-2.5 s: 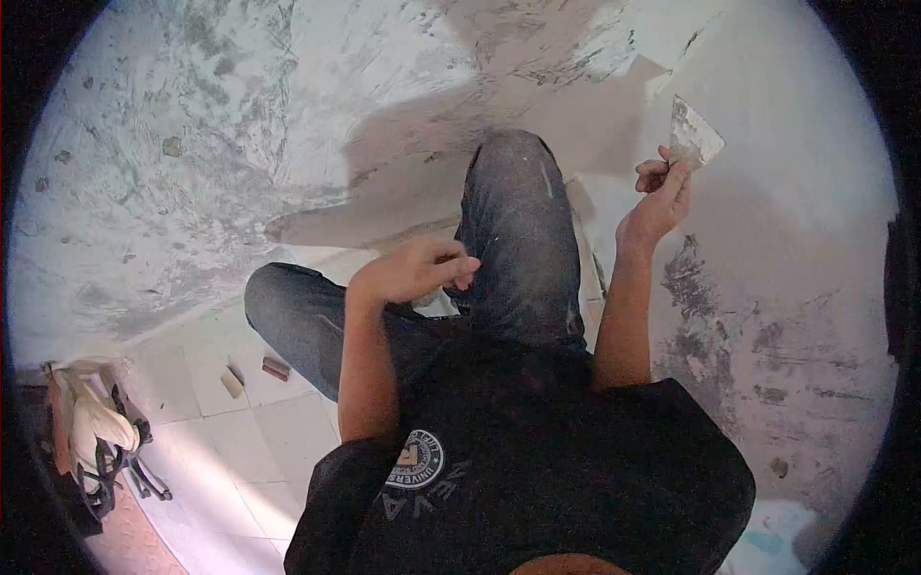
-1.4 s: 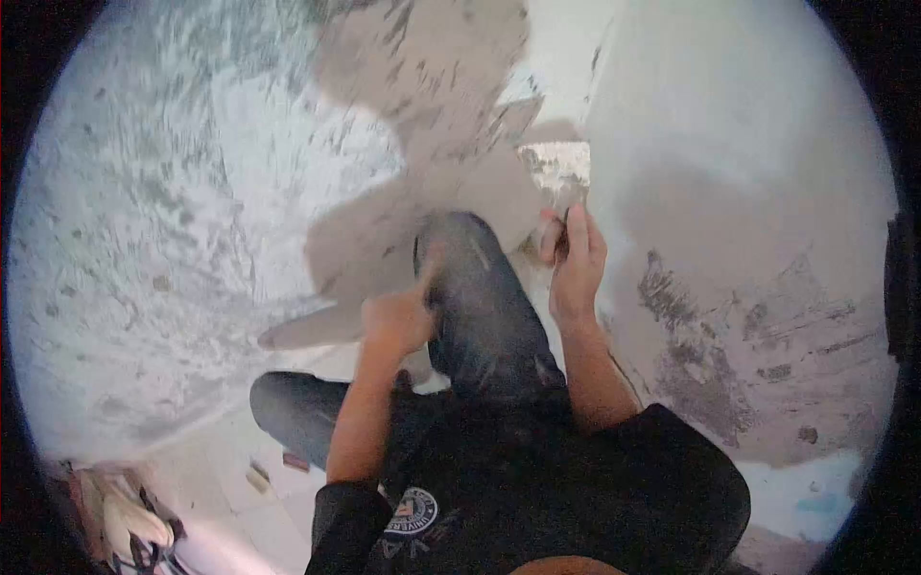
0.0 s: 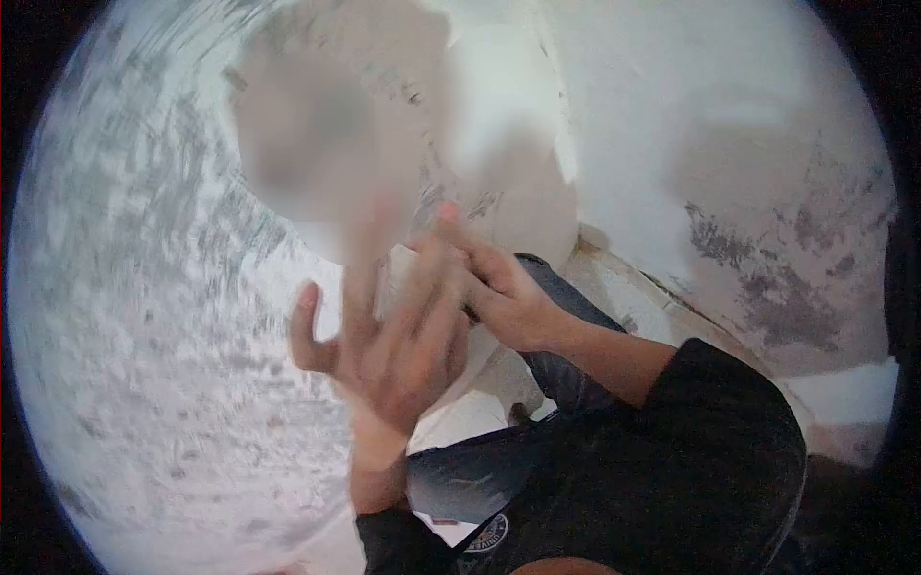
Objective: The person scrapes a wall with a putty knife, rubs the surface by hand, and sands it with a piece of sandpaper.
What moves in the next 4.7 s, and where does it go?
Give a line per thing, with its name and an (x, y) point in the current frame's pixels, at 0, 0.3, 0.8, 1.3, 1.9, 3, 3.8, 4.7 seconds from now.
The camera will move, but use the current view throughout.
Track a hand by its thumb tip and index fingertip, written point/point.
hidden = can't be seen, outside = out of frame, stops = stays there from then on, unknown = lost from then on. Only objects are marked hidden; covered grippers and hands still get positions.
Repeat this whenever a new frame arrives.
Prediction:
metal putty knife: (403, 266) (411, 190) (423, 107) hidden hidden (435, 80) (447, 105) (478, 142)
left hand: (450, 291)/(439, 254) (457, 183)/(459, 128) (471, 133)/(471, 115) (483, 113)/(479, 102) (481, 107)/(484, 87) (482, 113)/(485, 92) (484, 139)/(491, 113) (465, 144)/(477, 104)
right hand: (444, 268)/(423, 250) (466, 153)/(464, 115) (481, 137)/(468, 131) (482, 118)/(477, 117) (482, 106)/(480, 107) (483, 110)/(486, 117) (487, 130)/(486, 133) (481, 147)/(486, 155)

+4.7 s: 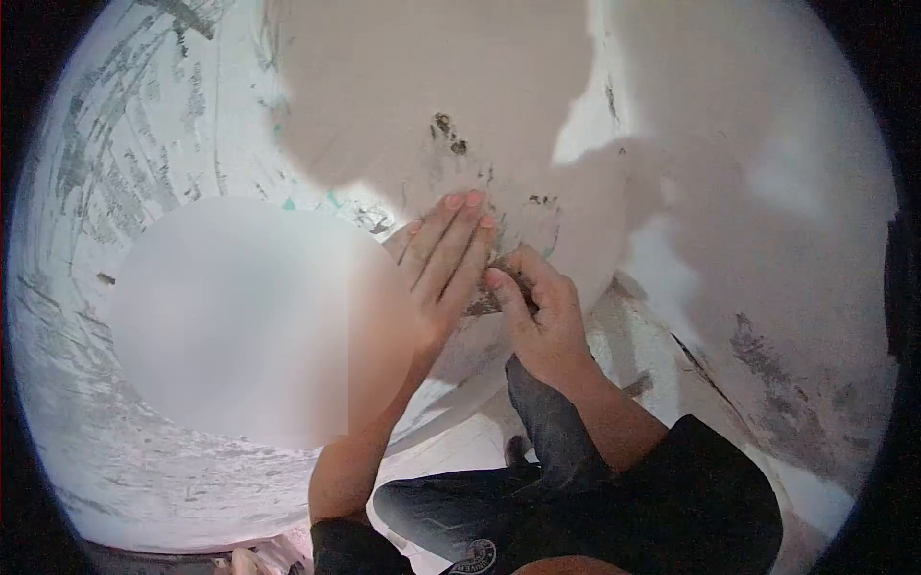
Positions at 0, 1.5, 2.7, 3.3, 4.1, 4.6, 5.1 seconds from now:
metal putty knife: (485, 273) hidden hidden (625, 382) (254, 360) (253, 361) (295, 305)
left hand: (465, 281)/(488, 221) (522, 455)/(507, 459) (488, 501)/(480, 496) (463, 476)/(454, 475) (329, 426)/(336, 400) (348, 427)/(340, 374) (381, 389)/(397, 341)
right hand: (490, 275)/(498, 280) (668, 377)/(661, 387) (624, 420)/(615, 430) (617, 391)/(608, 409) (311, 390)/(302, 346) (313, 390)/(296, 346) (365, 336)/(348, 302)

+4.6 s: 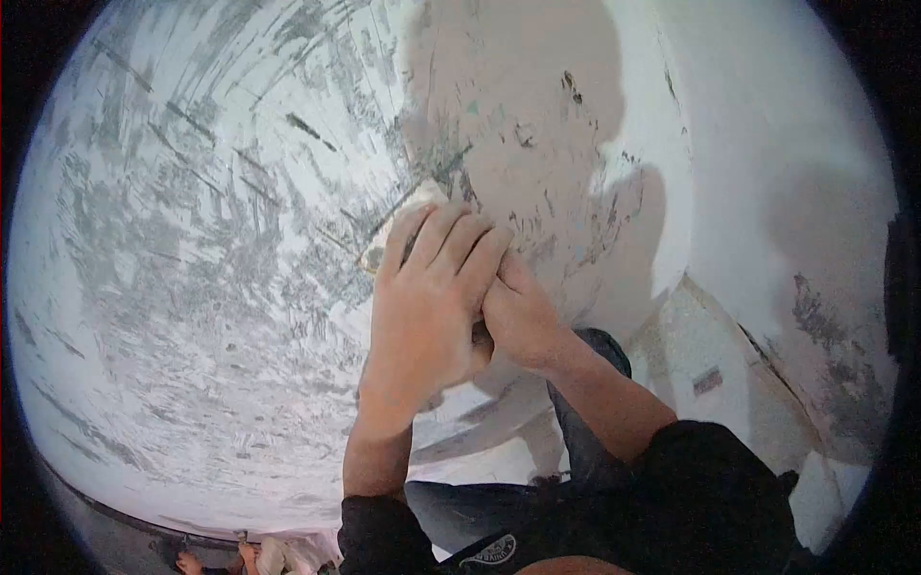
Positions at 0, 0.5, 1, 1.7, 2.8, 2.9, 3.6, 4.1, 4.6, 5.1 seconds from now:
metal putty knife: (410, 230) (458, 187) (469, 170) (495, 166) (500, 171) (500, 170) (514, 153) (512, 155) (517, 161) (510, 149)
left hand: (491, 301)/(502, 229) (524, 266)/(550, 207) (544, 245)/(559, 194) (565, 248)/(578, 200) (564, 246)/(582, 200) (563, 243)/(581, 194) (579, 229)/(596, 178) (578, 226)/(590, 174) (588, 221)/(599, 181) (581, 227)/(594, 170)
right hand: (465, 260)/(445, 234) (514, 219)/(493, 204) (517, 199)/(493, 189) (544, 198)/(520, 192) (550, 197)/(531, 183) (551, 197)/(535, 184) (562, 189)/(548, 174) (551, 180)/(534, 171) (557, 180)/(537, 170) (559, 170)/(538, 156)

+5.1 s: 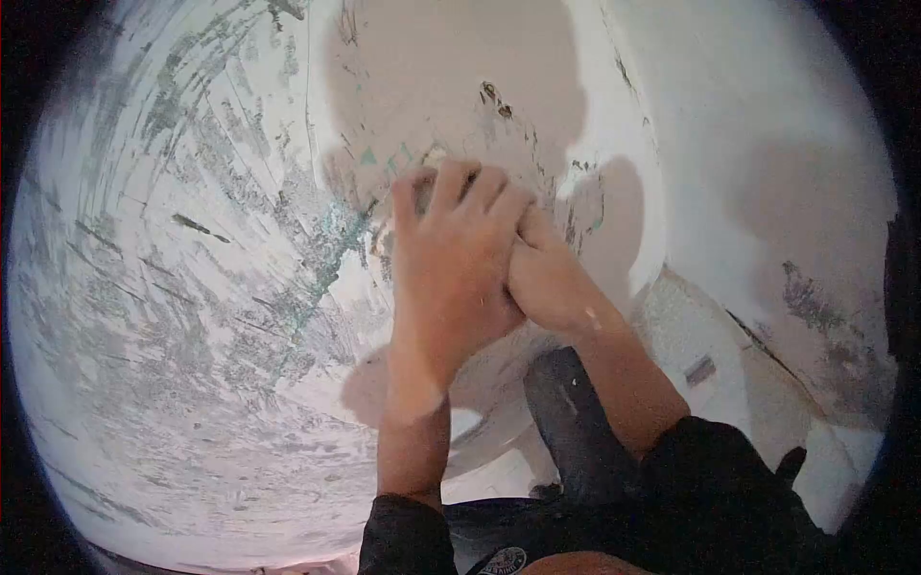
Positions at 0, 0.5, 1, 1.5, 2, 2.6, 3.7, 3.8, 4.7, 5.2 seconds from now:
metal putty knife: (423, 194) (412, 189) (416, 183) (429, 193) (409, 177) (502, 299) (589, 333) (555, 311) (431, 211) (436, 204)
left hand: (521, 271)/(529, 203) (510, 266)/(517, 212) (511, 276)/(525, 212) (511, 271)/(527, 214) (510, 264)/(521, 202) (451, 355)/(467, 271) (461, 447)/(450, 423) (454, 461)/(439, 434) (470, 282)/(493, 231) (477, 278)/(501, 217)
right hand: (482, 212)/(462, 193) (468, 221)/(456, 217) (469, 212)/(456, 205) (483, 210)/(462, 203) (465, 202)/(452, 200) (523, 310)/(494, 323) (622, 348)/(602, 339) (588, 314)/(566, 326) (478, 233)/(445, 221) (479, 228)/(448, 222)

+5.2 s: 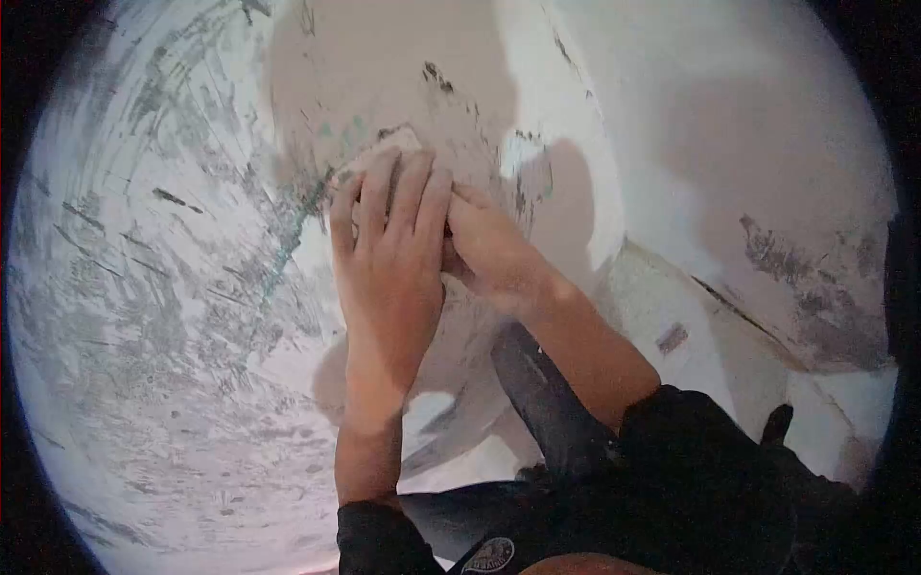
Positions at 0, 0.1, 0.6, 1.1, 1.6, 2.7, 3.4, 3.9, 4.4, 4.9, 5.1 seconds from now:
metal putty knife: (386, 167) (388, 182) (383, 171) (378, 155) (386, 156) (378, 145) (391, 143) (389, 157) (386, 138) (388, 122) (427, 254)
left hand: (427, 232)/(444, 173) (437, 239)/(451, 180) (425, 228)/(443, 170) (423, 220)/(443, 158) (437, 234)/(456, 160) (453, 233)/(465, 157) (473, 241)/(481, 160) (469, 226)/(485, 150) (461, 213)/(476, 145) (466, 210)/(487, 143) (469, 199)/(489, 130)
right hand: (425, 185)/(398, 184) (436, 198)/(408, 199) (425, 174)/(394, 175) (424, 173)/(395, 173) (427, 167)/(398, 173) (425, 176)/(398, 175) (439, 174)/(404, 172) (431, 173)/(397, 167) (424, 163)/(389, 165) (424, 178)/(397, 156) (426, 158)/(397, 152)

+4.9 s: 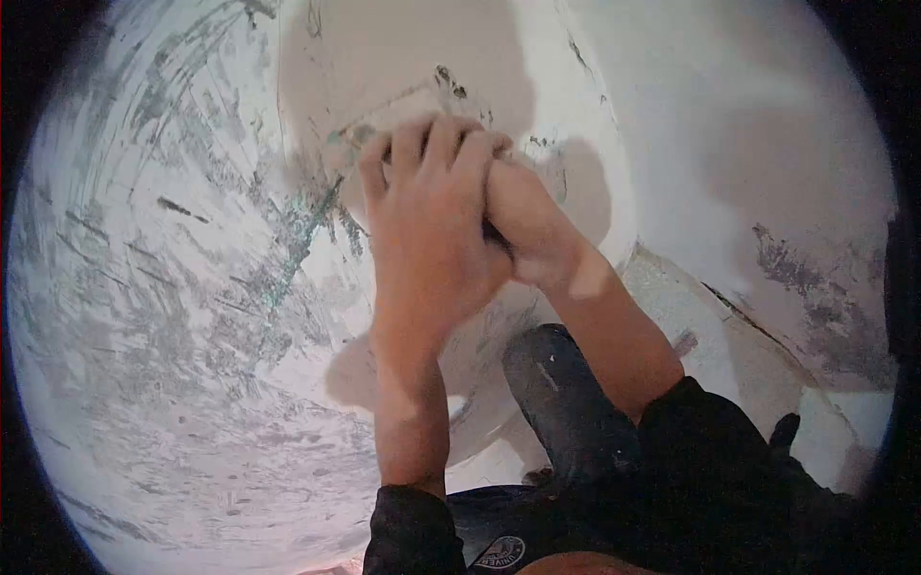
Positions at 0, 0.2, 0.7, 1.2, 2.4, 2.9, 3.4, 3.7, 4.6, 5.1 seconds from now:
metal putty knife: (399, 129) (439, 267) (497, 454) (438, 518) (533, 234) (522, 205) (545, 213) (549, 202) (551, 188) hidden
left hand: (479, 222)/(502, 153) (483, 211)/(504, 139) (516, 469)/(493, 431) (420, 518)/(417, 513) (381, 470)/(340, 465) (389, 449)/(317, 453) (390, 456)/(324, 453) (392, 450)/(321, 447) (388, 458)/(325, 450) unknown
right hand: (436, 189)/(409, 164) (439, 167)/(409, 159) (515, 450)/(516, 452) (485, 487)/(489, 478) (512, 259)/(540, 193) (499, 237)/(536, 166) (523, 227)/(566, 175) (534, 219)/(575, 176) (537, 208)/(573, 162) unknown

